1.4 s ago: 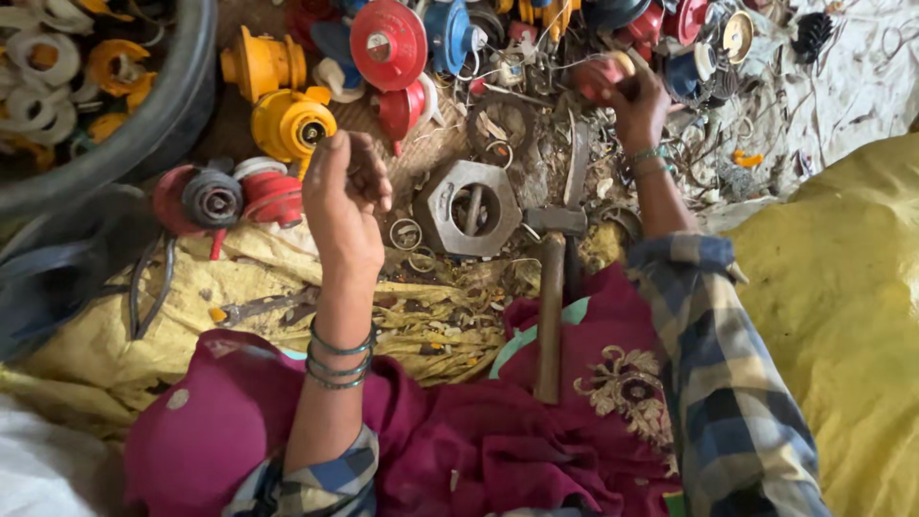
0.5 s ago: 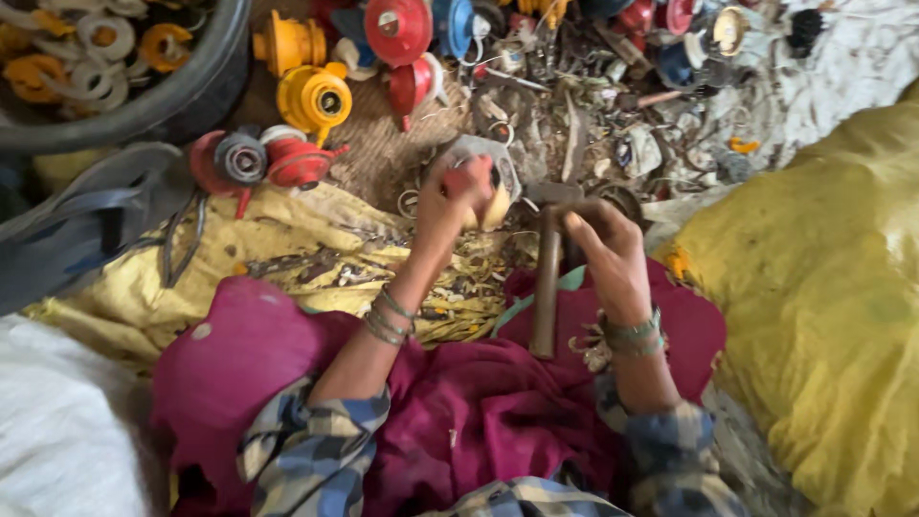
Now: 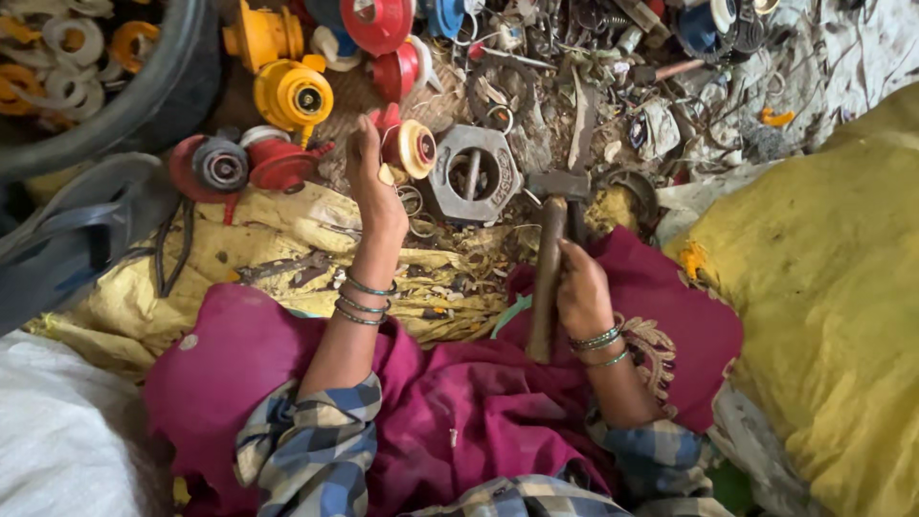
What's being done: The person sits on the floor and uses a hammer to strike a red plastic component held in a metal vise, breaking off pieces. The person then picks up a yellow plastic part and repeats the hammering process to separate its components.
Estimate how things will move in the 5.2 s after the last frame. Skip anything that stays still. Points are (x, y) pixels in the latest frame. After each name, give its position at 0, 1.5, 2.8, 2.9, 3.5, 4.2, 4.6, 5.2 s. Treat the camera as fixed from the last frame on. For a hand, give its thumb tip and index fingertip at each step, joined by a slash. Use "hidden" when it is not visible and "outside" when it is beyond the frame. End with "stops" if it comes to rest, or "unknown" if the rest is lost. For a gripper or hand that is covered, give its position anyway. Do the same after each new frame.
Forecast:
red gas regulator with cream cap: (404, 145) (441, 171) (438, 167) (435, 167) (442, 168) (446, 172) (446, 171) (423, 164)
hammer with wooden handle: (550, 241) (583, 223) (637, 224) (550, 223) (665, 221) (768, 263) (688, 215) (595, 205)
left hand: (360, 126)/(379, 115) (408, 142)/(429, 144) (413, 130)/(423, 138) (410, 132)/(420, 134) (404, 134)/(421, 148) (409, 139)/(427, 148) (411, 135)/(425, 154) (385, 128)/(396, 135)
right hand: (568, 243)/(557, 247) (528, 267)/(556, 245) (569, 270)/(576, 253) (512, 250)/(522, 235) (585, 242)/(591, 225) (621, 263)/(647, 224) (633, 265)/(684, 217) (582, 256)/(592, 229)

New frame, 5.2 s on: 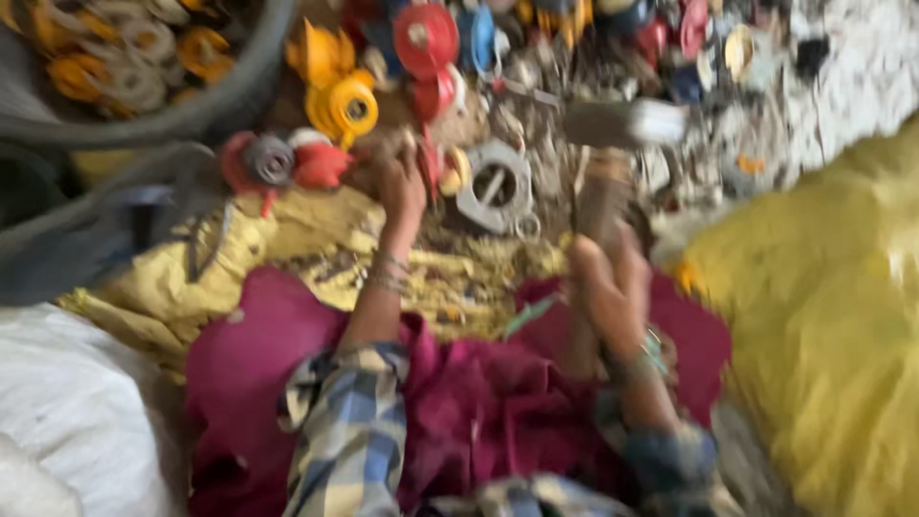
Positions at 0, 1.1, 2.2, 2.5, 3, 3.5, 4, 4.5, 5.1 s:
red gas regulator with cream cap: (439, 168) (455, 172) (458, 174) (457, 163) (458, 170) (435, 165) (450, 160) (429, 164) (423, 182)
hammer with wooden handle: (600, 208) (541, 225) (801, 260) (541, 220) (720, 223) (539, 233) (534, 236) (529, 233) (525, 226)
left hand: (410, 132)/(416, 141) (426, 134)/(432, 164) (438, 141)/(432, 135) (426, 130)/(427, 163) (431, 129)/(430, 171) (414, 122)/(420, 138) (450, 135)/(445, 130) (410, 120)/(417, 112) (405, 132)/(415, 149)
right hand: (588, 253)/(595, 230) (532, 245)/(531, 238) (768, 288)/(797, 240) (525, 240)/(535, 221) (656, 219)/(656, 205) (531, 250)/(533, 261) (521, 247)/(523, 259) (514, 248)/(519, 254) (512, 239)/(515, 245)

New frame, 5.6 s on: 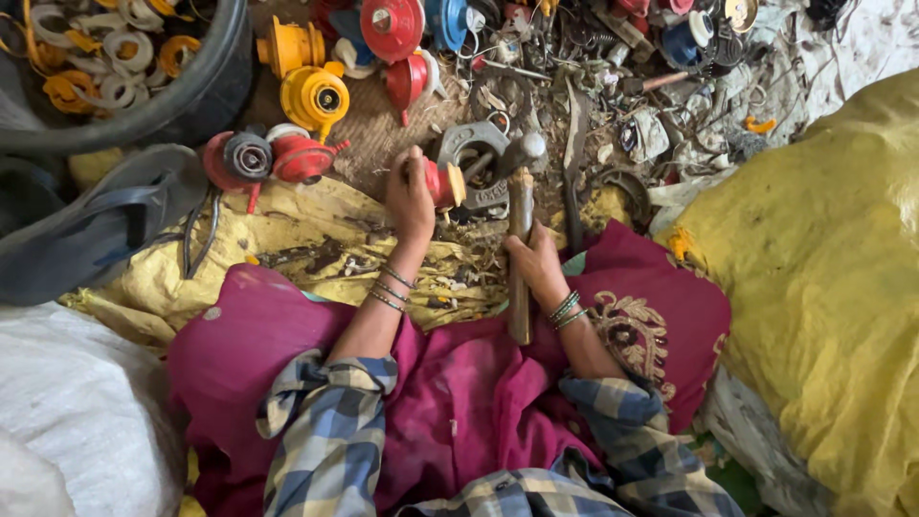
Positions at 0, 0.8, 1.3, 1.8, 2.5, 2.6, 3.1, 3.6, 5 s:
red gas regulator with cream cap: (441, 184) (448, 177) (450, 174) (461, 176) (435, 183) (433, 186) (433, 200) (457, 229) (474, 228)
hammer with wooden handle: (520, 213) (516, 221) (488, 227) (543, 225) (539, 240) (550, 248) (506, 274) (497, 278) (497, 278)
left hand: (415, 151)/(423, 157) (402, 135)/(428, 160) (424, 127)/(437, 154) (428, 128)/(436, 161) (389, 127)/(397, 122) (386, 133)/(399, 133) (408, 164)/(428, 170) (440, 194)/(446, 202) (485, 218)/(467, 187)
right hand: (509, 235)/(514, 229) (505, 243)/(522, 222) (485, 258)/(508, 235) (528, 241)/(543, 224) (535, 244)/(532, 239) (542, 240)/(537, 244) (508, 241)/(540, 210) (487, 251)/(495, 243) (481, 244)/(501, 208)

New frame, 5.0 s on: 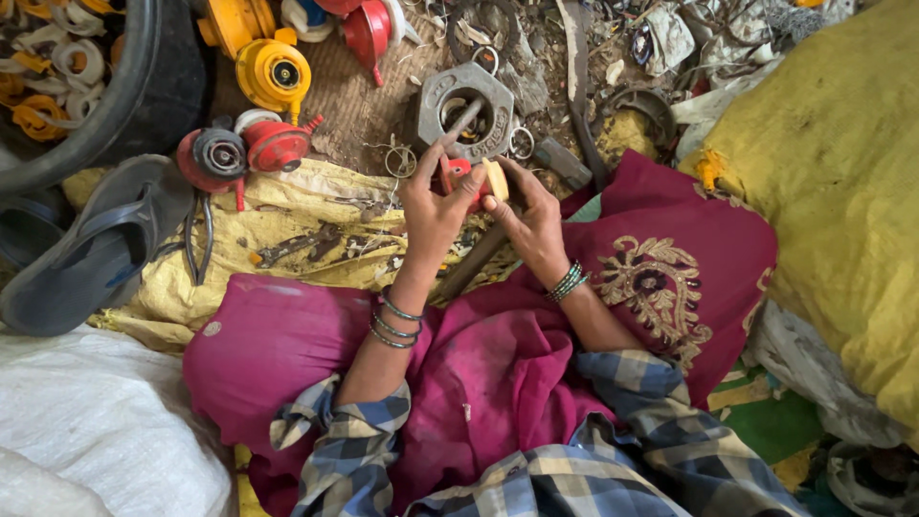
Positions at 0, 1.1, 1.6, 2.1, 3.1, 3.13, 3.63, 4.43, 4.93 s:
red gas regulator with cream cap: (472, 182) (458, 174) (409, 139) (430, 146) (439, 136) (439, 137) (446, 132) (449, 132) (458, 134)
hammer with wooden handle: (491, 241) (491, 241) (491, 241) (516, 209) (531, 222) (528, 222) (471, 203) (564, 198) (446, 200)
left hand: (480, 170)/(457, 138) (439, 155)/(430, 139) (393, 111)/(395, 118) (434, 146)/(400, 114) (399, 113)/(416, 107) (400, 112)/(417, 108) (411, 107)/(423, 105) (410, 110)/(424, 108) (425, 112)/(430, 104)
right hand: (483, 199)/(500, 154) (485, 194)/(483, 200) (536, 182)/(531, 174) (513, 209)/(507, 211) (527, 208)/(534, 188) (526, 211)/(536, 187) (497, 206)/(519, 156) (575, 200)/(604, 169) (487, 200)/(513, 154)

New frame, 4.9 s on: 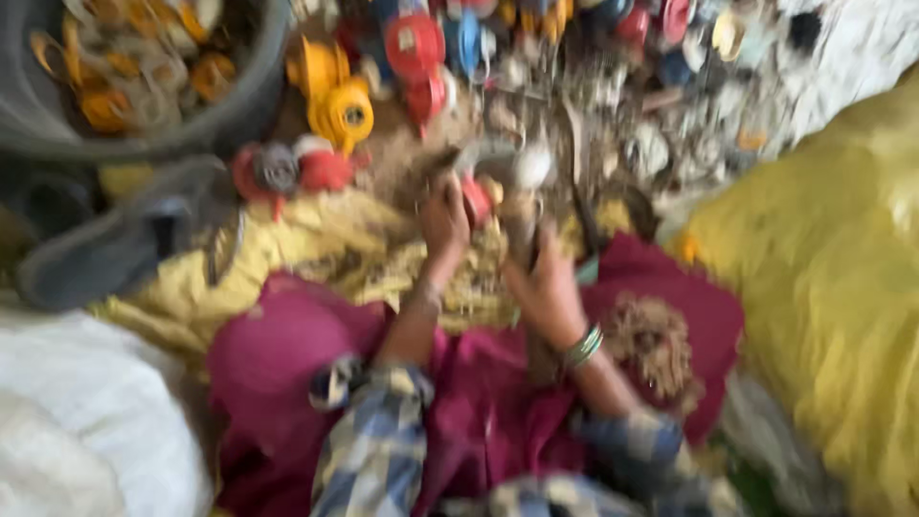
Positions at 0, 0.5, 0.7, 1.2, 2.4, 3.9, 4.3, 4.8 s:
red gas regulator with cream cap: (477, 200) (466, 196) (458, 195) (465, 195) (462, 196) (462, 194) (464, 200) (454, 197)
hammer with wooden handle: (524, 233) (548, 232) (510, 241) (532, 219) (612, 193) (518, 227) (729, 197) (597, 231)
left hand: (454, 177)/(455, 172) (437, 172)/(441, 180) (431, 169)/(437, 175) (429, 170)/(438, 181) (427, 170)/(437, 186) (429, 169)/(435, 181) (431, 173)/(434, 183) (424, 172)/(427, 185)
right hand: (505, 255)/(533, 220) (532, 252)/(546, 241) (503, 265)/(526, 232) (535, 241)/(554, 221) (583, 219)/(622, 198) (503, 249)/(521, 228) (656, 240)/(696, 211) (571, 257)/(578, 248)

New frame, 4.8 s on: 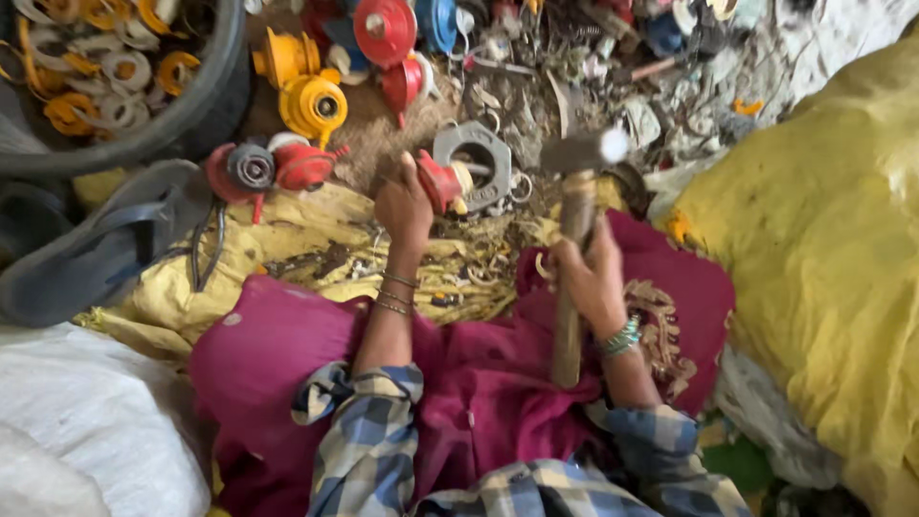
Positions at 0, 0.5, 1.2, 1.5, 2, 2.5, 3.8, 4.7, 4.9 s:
hammer with wooden handle: (576, 223) (553, 213) (568, 219) (550, 202) (509, 222) (623, 212) (519, 238) (564, 241) (491, 233)
left hand: (409, 158)/(415, 170) (405, 157)/(413, 180) (403, 159)/(412, 180) (401, 156)/(408, 187) (411, 152)/(413, 187) (396, 157)/(404, 181) (382, 158)/(403, 140) (409, 159)/(423, 164) (411, 160)/(422, 163)
right hand: (563, 241)/(570, 231) (539, 232)/(555, 204) (536, 228)/(560, 207) (534, 235)/(553, 218) (495, 239)/(516, 212) (555, 217)/(587, 187) (507, 247)/(521, 244) (526, 256)/(552, 231) (484, 247)/(505, 226)

